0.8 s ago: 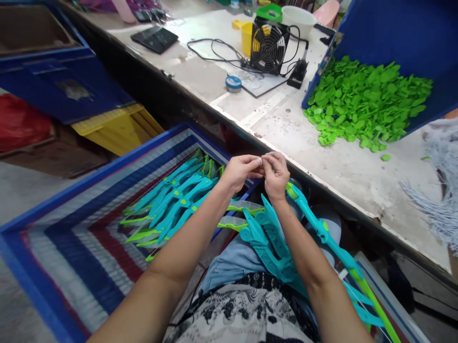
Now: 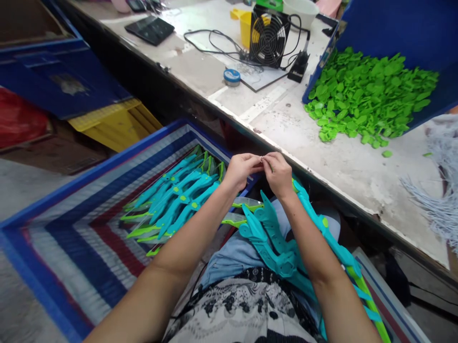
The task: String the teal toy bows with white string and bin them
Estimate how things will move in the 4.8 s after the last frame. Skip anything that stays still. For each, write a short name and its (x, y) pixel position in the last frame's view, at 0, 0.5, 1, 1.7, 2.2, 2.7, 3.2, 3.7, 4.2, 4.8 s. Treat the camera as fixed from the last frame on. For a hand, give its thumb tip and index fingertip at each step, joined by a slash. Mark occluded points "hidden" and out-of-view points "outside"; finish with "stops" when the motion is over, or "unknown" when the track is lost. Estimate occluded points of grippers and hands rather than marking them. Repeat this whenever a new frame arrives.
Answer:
teal toy bow: (333, 245) (332, 246) (321, 232) (267, 183) (223, 199) (197, 209) stops
teal toy bow: (288, 250) (288, 250) (288, 250) (288, 250) (288, 250) (288, 250) (294, 258) (315, 224) stops
white string: (262, 160) (269, 191) (282, 212) (229, 135) hidden hidden hidden hidden hidden hidden
green plastic cap: hidden hidden hidden hidden hidden hidden hidden hidden (325, 150) (335, 154)
left hand: (263, 159)/(261, 160) (263, 165)/(264, 167) (259, 162)/(261, 164) (252, 182)/(255, 161) unknown
right hand: (263, 158)/(258, 161) (266, 162)/(262, 166) (294, 211)/(300, 197) unknown

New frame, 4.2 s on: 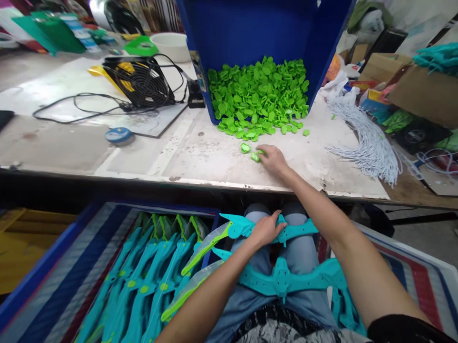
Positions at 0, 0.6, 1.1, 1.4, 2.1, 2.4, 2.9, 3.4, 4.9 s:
teal toy bow: (281, 229) (283, 230) (282, 230) (284, 230) (283, 220) (284, 221) (285, 222) (284, 219) (282, 227)
green plastic cap: hidden (300, 145) (295, 169) (303, 177) (302, 178) (299, 187) (283, 227) (283, 225) hidden
green plastic cap: (255, 156) (266, 155) (266, 155) (266, 155) (266, 155) (266, 155) (266, 155) (266, 155) (288, 222)
left hand: (285, 223)/(279, 210) (285, 223)/(280, 210) (282, 222)/(282, 209) (284, 235)/(286, 214) (287, 223)/(280, 219) (285, 220)/(284, 215) (284, 219)/(284, 218) (286, 227)/(280, 217) (283, 216)/(286, 217)
right hand: (259, 153)/(255, 148) (293, 145)/(292, 140) (298, 169)/(292, 164) (302, 179)/(302, 176) (305, 181)/(298, 177) (298, 194)/(295, 185) (285, 233)/(280, 226) (281, 230)/(287, 209) (288, 226)/(285, 217)

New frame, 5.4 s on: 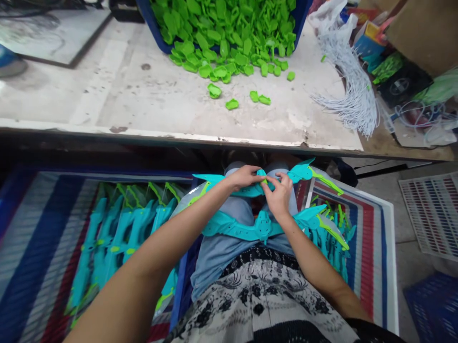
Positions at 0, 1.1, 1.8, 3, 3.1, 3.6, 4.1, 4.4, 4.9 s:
teal toy bow: (263, 227) (264, 225) (267, 222) (269, 218) (269, 222) (270, 211) stops
green plastic cap: (232, 104) (239, 122) (270, 219) (270, 216) (270, 216) hidden hidden hidden hidden
green plastic cap: (265, 99) (265, 99) (265, 99) (266, 101) (274, 109) (273, 218) (269, 220) stops
left hand: (268, 178)/(265, 176) (261, 198)/(263, 198) (271, 209)/(268, 214) (262, 229)/(270, 209) (264, 231)/(270, 213) (272, 206)/(265, 212) (276, 215)/(263, 212) stops
right hand: (264, 181)/(265, 177) (240, 126)/(237, 123) (270, 221)/(271, 212) (271, 101)/(268, 103) (278, 110)/(275, 110) (275, 221)/(273, 218) (269, 219)/(274, 209) (267, 220)/(277, 201) (267, 218)/(273, 200)

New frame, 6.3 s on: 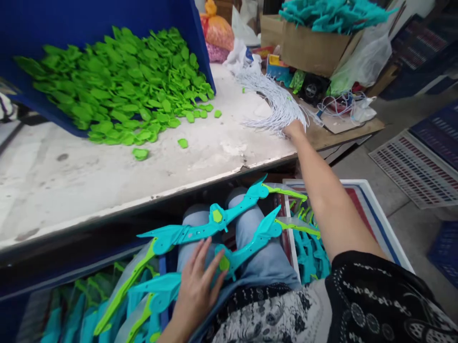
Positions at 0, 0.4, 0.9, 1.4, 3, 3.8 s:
teal toy bow: (218, 219) (213, 219) (211, 218) (211, 218) (211, 218) (207, 217)
white string: (288, 131) (310, 163) (314, 175) (308, 180) (233, 289) (233, 289)
white string: hidden hidden hidden hidden (306, 136) (309, 159)
left hand: (220, 263)/(224, 247) (217, 228)/(213, 211) (305, 248)/(307, 247) (317, 244)/(319, 247) (270, 207)/(268, 210) (293, 196)/(295, 196)
right hand: (283, 126)/(289, 127) (311, 189)/(309, 187) (327, 238)/(324, 241) (322, 241)/(319, 242) (310, 151)/(308, 147) (305, 189)/(304, 191)

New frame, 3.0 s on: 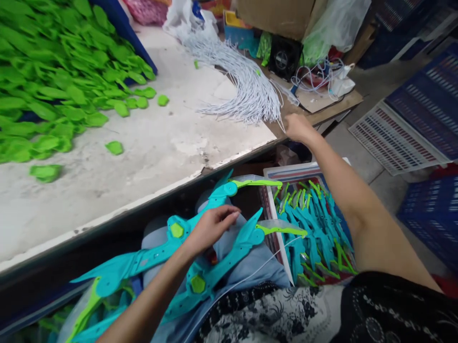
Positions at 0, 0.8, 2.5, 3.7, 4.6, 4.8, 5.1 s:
teal toy bow: (177, 232) (174, 231) (185, 228) (217, 219) (206, 230) (199, 235) (198, 239)
white string: (280, 119) (286, 148) (176, 246) (81, 327) (109, 309) (111, 325) (100, 341)
left hand: (241, 214)/(242, 215) (273, 190)/(275, 190) outside outside outside outside outside
right hand: (286, 138)/(284, 133) (284, 183)/(283, 184) (278, 187)/(279, 172) (170, 249)/(161, 238) (170, 255)/(157, 247) (113, 274)/(109, 262) outside

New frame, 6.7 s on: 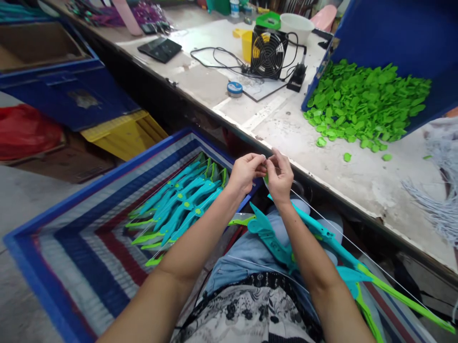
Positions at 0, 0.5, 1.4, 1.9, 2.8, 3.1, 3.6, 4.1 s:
teal toy bow: (323, 234) (331, 238) (337, 246) (329, 240) (318, 236) stops
teal toy bow: (292, 257) (292, 257) (292, 257) (292, 257) (297, 256) (302, 263) (303, 278) (303, 278)
white string: (265, 266) (265, 266) (265, 266) (265, 266) (288, 313) (296, 321) (282, 292) (282, 286)
white string: (343, 235) (357, 242) (293, 162) (312, 185) (349, 229) stops
left hand: (269, 156)/(263, 161) (276, 163)/(277, 162) (289, 159)/(289, 161) (257, 169)/(259, 165) (268, 270)/(263, 277) (281, 290)/(279, 288) (243, 203)/(240, 207) (246, 198)/(243, 202)
right hand: (270, 160)/(264, 152) (275, 159)/(272, 162) (291, 158)/(288, 162) (307, 213)/(303, 200) (245, 219)/(238, 210) (252, 225)/(243, 210) (260, 229)/(255, 213) (258, 230)/(253, 215)

